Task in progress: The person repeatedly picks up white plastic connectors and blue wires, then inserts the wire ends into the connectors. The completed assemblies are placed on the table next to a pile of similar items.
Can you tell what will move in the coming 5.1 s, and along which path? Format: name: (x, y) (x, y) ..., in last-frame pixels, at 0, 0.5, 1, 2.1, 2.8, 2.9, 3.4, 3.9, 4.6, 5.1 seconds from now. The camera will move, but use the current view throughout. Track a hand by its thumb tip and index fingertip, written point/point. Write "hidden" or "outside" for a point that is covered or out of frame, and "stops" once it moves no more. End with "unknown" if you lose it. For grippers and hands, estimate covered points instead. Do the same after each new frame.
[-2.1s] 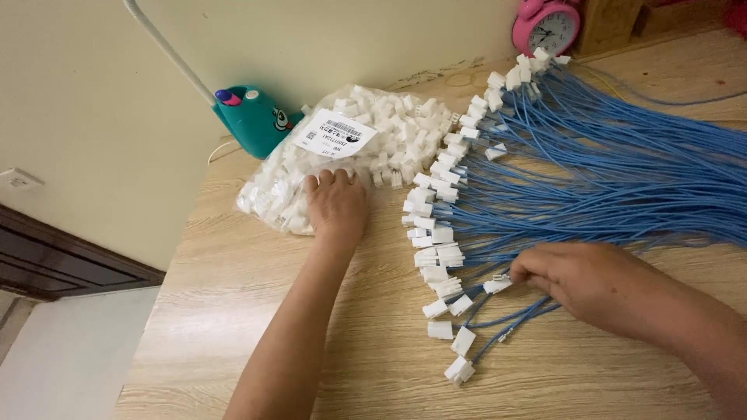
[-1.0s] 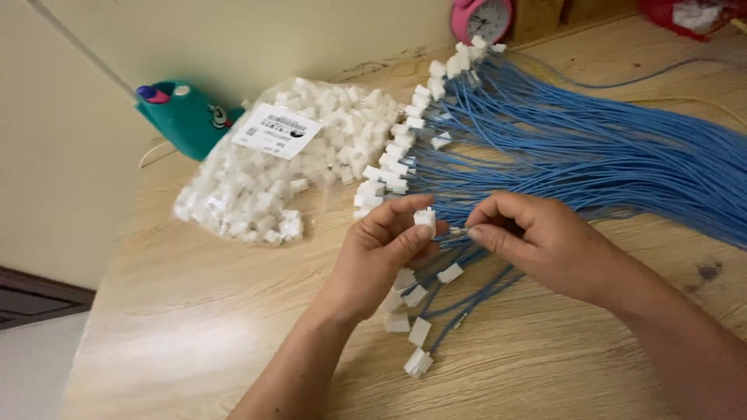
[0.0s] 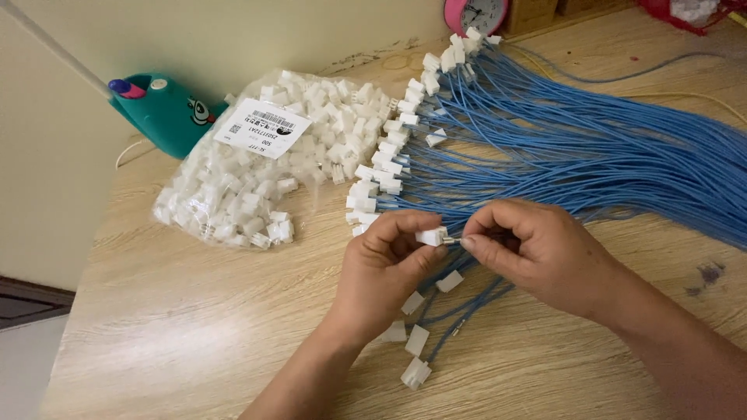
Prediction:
white plastic connector: (432, 237) (431, 230) (435, 231) (451, 234) (417, 243) stops
blue wire with metal terminal: (461, 239) (461, 233) (462, 237) (465, 237) (437, 241) stops
blue wire with metal terminal: (467, 316) (467, 316) (467, 316) (467, 316) (467, 316) (467, 316) (474, 276) (481, 238) (470, 248) (466, 255)
left hand: (443, 251)/(438, 224) (422, 237)/(429, 215) (424, 238)/(431, 215) (447, 245)/(445, 230) (279, 184)/(293, 175) (263, 196)/(275, 187) (259, 231)/(272, 213) (271, 207)/(277, 220) (264, 209)/(274, 186) (276, 183)/(270, 179)
right hand: (467, 244)/(467, 250) (467, 237)/(458, 236) (468, 242)/(464, 246) (465, 242)/(472, 251) (473, 278)/(468, 280) (470, 279)/(465, 279) (468, 303)/(474, 305) (493, 243)/(481, 237) (484, 253)/(471, 247) (480, 258)/(467, 255)

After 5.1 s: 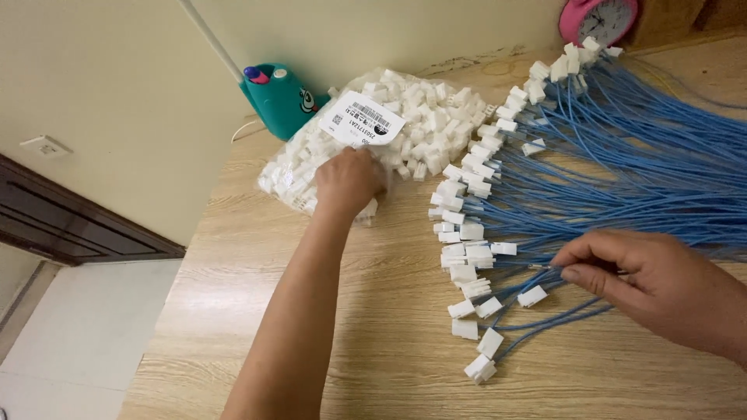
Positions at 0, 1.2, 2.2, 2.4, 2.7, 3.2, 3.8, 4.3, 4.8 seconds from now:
white plastic connector: hidden (494, 211) (518, 224) (524, 226) (520, 232) (526, 235) (548, 248) (536, 237) (541, 235)
blue wire with metal terminal: (554, 268) (566, 245) (564, 244) (566, 242) (569, 240) (565, 248) (564, 254) (565, 246) (564, 240)
left hand: (371, 171)/(365, 166) (503, 227)/(514, 193) (507, 229)/(507, 218) (509, 226)/(510, 216) (506, 216)/(525, 219) (515, 219)/(527, 227) (544, 232)/(536, 242) (541, 245)/(544, 228) (548, 244)/(552, 228)
right hand: (573, 273)/(556, 269) (576, 253)/(567, 257) (567, 254)/(573, 257) (570, 255)/(575, 252) (574, 253)/(581, 254) (573, 256)/(576, 263) (570, 252)/(583, 270) (577, 250)/(578, 257) (571, 254)/(558, 245)

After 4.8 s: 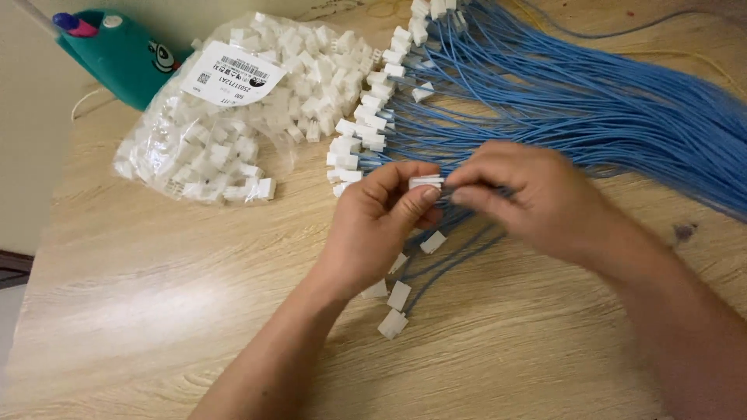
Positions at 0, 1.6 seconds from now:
left hand: (433, 192)/(436, 174) (234, 206)/(145, 141)

